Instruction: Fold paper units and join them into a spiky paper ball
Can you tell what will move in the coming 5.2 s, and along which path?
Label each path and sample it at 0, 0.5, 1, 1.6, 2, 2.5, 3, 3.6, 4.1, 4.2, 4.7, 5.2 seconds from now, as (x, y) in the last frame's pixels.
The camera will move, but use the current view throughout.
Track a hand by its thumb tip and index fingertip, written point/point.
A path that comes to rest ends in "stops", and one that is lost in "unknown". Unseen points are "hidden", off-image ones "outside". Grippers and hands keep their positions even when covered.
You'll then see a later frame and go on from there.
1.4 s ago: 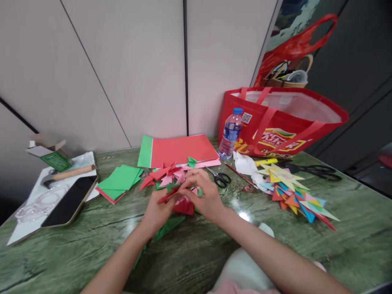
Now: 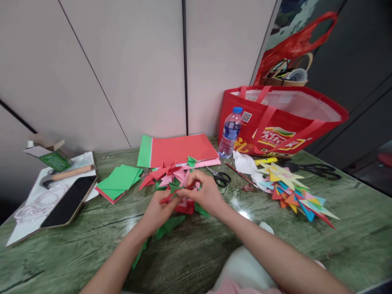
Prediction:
red, pink and green origami star assembly: (176, 192) (177, 191) (168, 182) (175, 185) (172, 185) (169, 183) (170, 183) (173, 189) (171, 190) stops
left hand: (185, 197)/(179, 208) (186, 199)/(179, 210) (178, 185)/(178, 182) (179, 187)/(179, 191) (181, 187)/(181, 189) (178, 186)/(177, 183) (179, 188)/(177, 194) (182, 194)/(185, 191) (178, 194)/(182, 195) (177, 193)/(182, 195) (182, 193)/(185, 191) (181, 193)/(183, 194)
right hand: (178, 192)/(188, 189) (178, 193)/(182, 187) (179, 189)/(182, 171) (182, 187)/(184, 174) (179, 188)/(184, 177) unknown

